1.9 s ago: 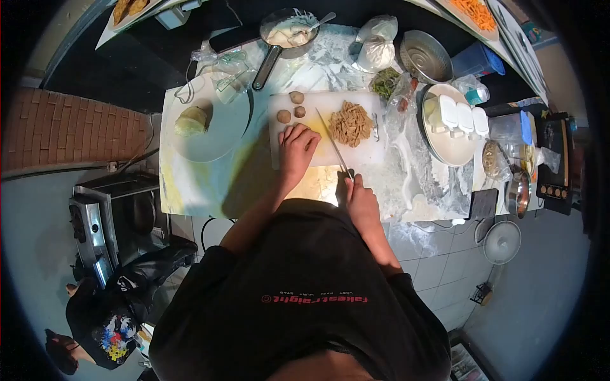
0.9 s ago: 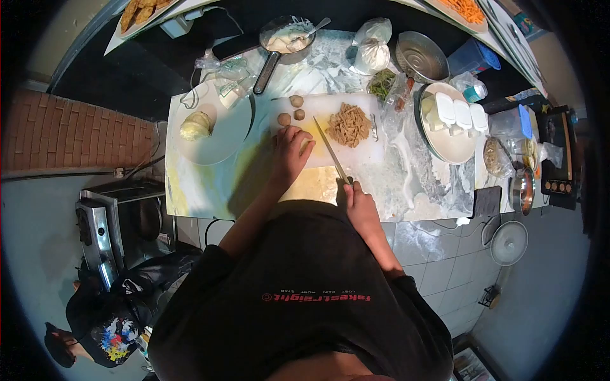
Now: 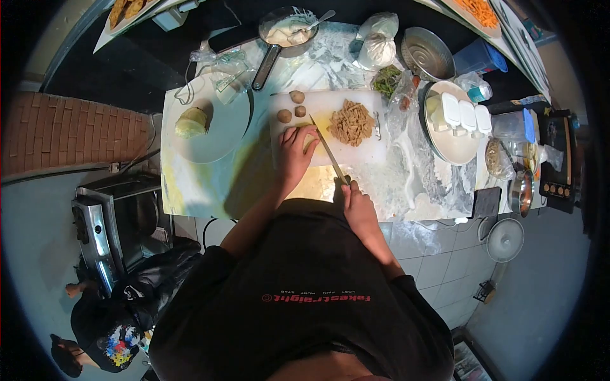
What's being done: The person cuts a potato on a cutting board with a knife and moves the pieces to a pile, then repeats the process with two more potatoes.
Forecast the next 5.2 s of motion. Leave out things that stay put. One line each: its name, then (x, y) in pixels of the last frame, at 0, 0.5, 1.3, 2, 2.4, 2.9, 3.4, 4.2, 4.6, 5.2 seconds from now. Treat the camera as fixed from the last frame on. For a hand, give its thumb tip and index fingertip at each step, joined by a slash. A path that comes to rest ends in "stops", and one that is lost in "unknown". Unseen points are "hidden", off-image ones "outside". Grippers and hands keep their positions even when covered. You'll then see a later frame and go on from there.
kitchen knife: (331, 156) (330, 151) (335, 152) (333, 147) (332, 149) (336, 146) (329, 153) (324, 142) (341, 149) (338, 156)
small round brown potato: (300, 111) (300, 111) (300, 111) (300, 111) (300, 111) (300, 111) (300, 111) (302, 122) stops
cut potato piece: (315, 138) (316, 135) (323, 135) (322, 134) (321, 134) (321, 133) (300, 143) (312, 145) (312, 145) (318, 144)
right hand: (343, 187)/(348, 189) (344, 184)/(351, 183) (347, 180)/(350, 184) (345, 178)/(349, 181) (342, 177)/(347, 179) (347, 175)/(352, 176) (343, 181)/(346, 179) (334, 167)/(336, 169) (352, 179)/(354, 181) (351, 185)/(352, 187)

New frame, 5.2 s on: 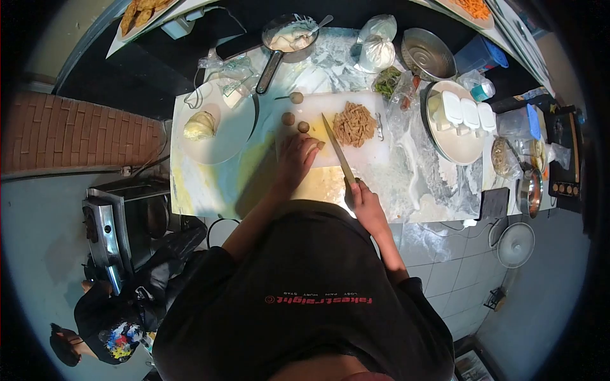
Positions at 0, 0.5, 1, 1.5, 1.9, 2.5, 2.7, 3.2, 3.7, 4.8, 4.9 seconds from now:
kitchen knife: (340, 156) (339, 159) (337, 160) (336, 155) (336, 156) (334, 152) (338, 155) (348, 155) (353, 155) (342, 162) (341, 164)

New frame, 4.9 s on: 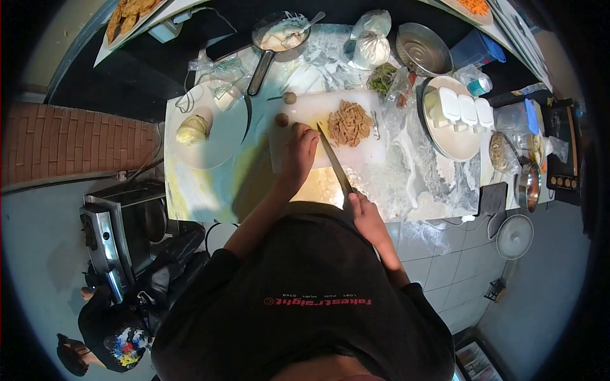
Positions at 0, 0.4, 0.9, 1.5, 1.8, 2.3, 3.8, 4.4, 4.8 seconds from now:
kitchen knife: (336, 165) (339, 156) (334, 160) (336, 160) (335, 161) (334, 161) (332, 152) (329, 155) (334, 148)
left hand: (318, 140)/(318, 135) (317, 145)/(316, 139) (312, 149)/(311, 137) (307, 131)/(308, 115) (306, 136)/(305, 124) (315, 147)/(314, 141) stops
right hand: (353, 195)/(353, 192) (354, 187)/(356, 192) (349, 191)/(351, 194) (351, 190)/(353, 193) (350, 191)/(352, 191) (349, 190)/(353, 194) (348, 184)/(354, 185) (344, 182)/(349, 183) (347, 178)/(352, 179)

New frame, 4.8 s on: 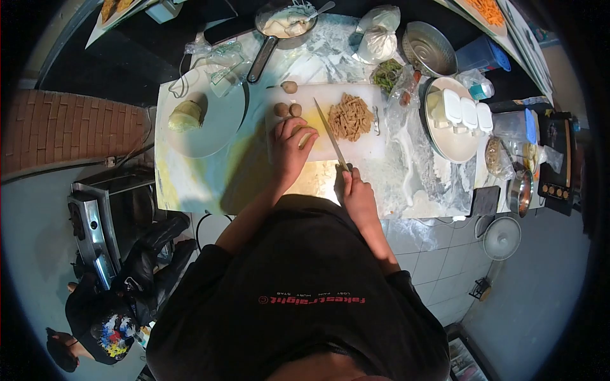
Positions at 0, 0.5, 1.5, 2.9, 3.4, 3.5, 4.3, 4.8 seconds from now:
kitchen knife: (334, 142) (327, 148) (333, 142) (340, 155) (339, 174) (336, 171) (348, 156) (348, 145)
right hand: (346, 173)/(350, 174) (341, 178)/(346, 178) (349, 175)/(352, 181) (353, 188)/(355, 191) (359, 202)/(361, 203) (354, 199)/(356, 200) (363, 188)/(361, 200) (360, 180)/(353, 188)

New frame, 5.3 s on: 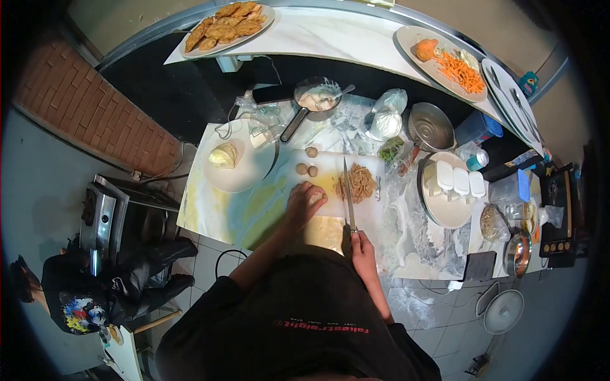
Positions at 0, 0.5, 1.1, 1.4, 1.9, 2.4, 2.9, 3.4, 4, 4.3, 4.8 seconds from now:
kitchen knife: (350, 204) (348, 205) (339, 211) (343, 208) (339, 209) (337, 212) (338, 215) (336, 215) (334, 207) (339, 211) (351, 210)
right hand: (355, 234)/(351, 241) (352, 234)/(349, 241) (349, 238)/(350, 242) (349, 235)/(350, 237) (347, 239)/(347, 242) (345, 242)/(348, 245) (347, 244)/(349, 247) (342, 242)/(349, 244) (342, 231)/(347, 231) (348, 237)/(352, 237) (359, 239)/(360, 240)

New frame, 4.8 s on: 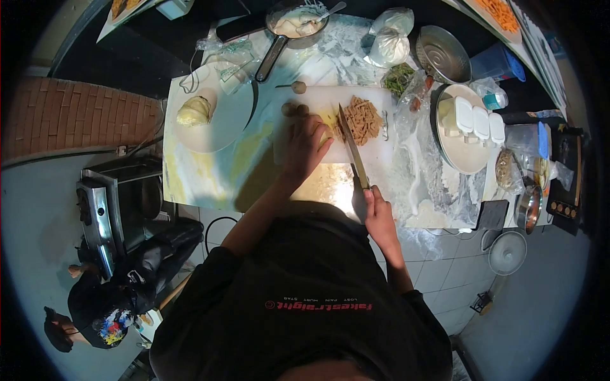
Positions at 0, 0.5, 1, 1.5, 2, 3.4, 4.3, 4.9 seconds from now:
kitchen knife: (356, 155) (346, 158) (345, 155) (343, 153) (341, 153) (338, 151) (336, 148) (335, 147)
right hand: (367, 192)/(368, 191) (360, 193)/(361, 197) (359, 189)/(361, 190) (356, 187)/(360, 186) (354, 186)/(358, 185) (349, 183)/(355, 184) (348, 177)/(353, 180) (345, 174)/(348, 173)

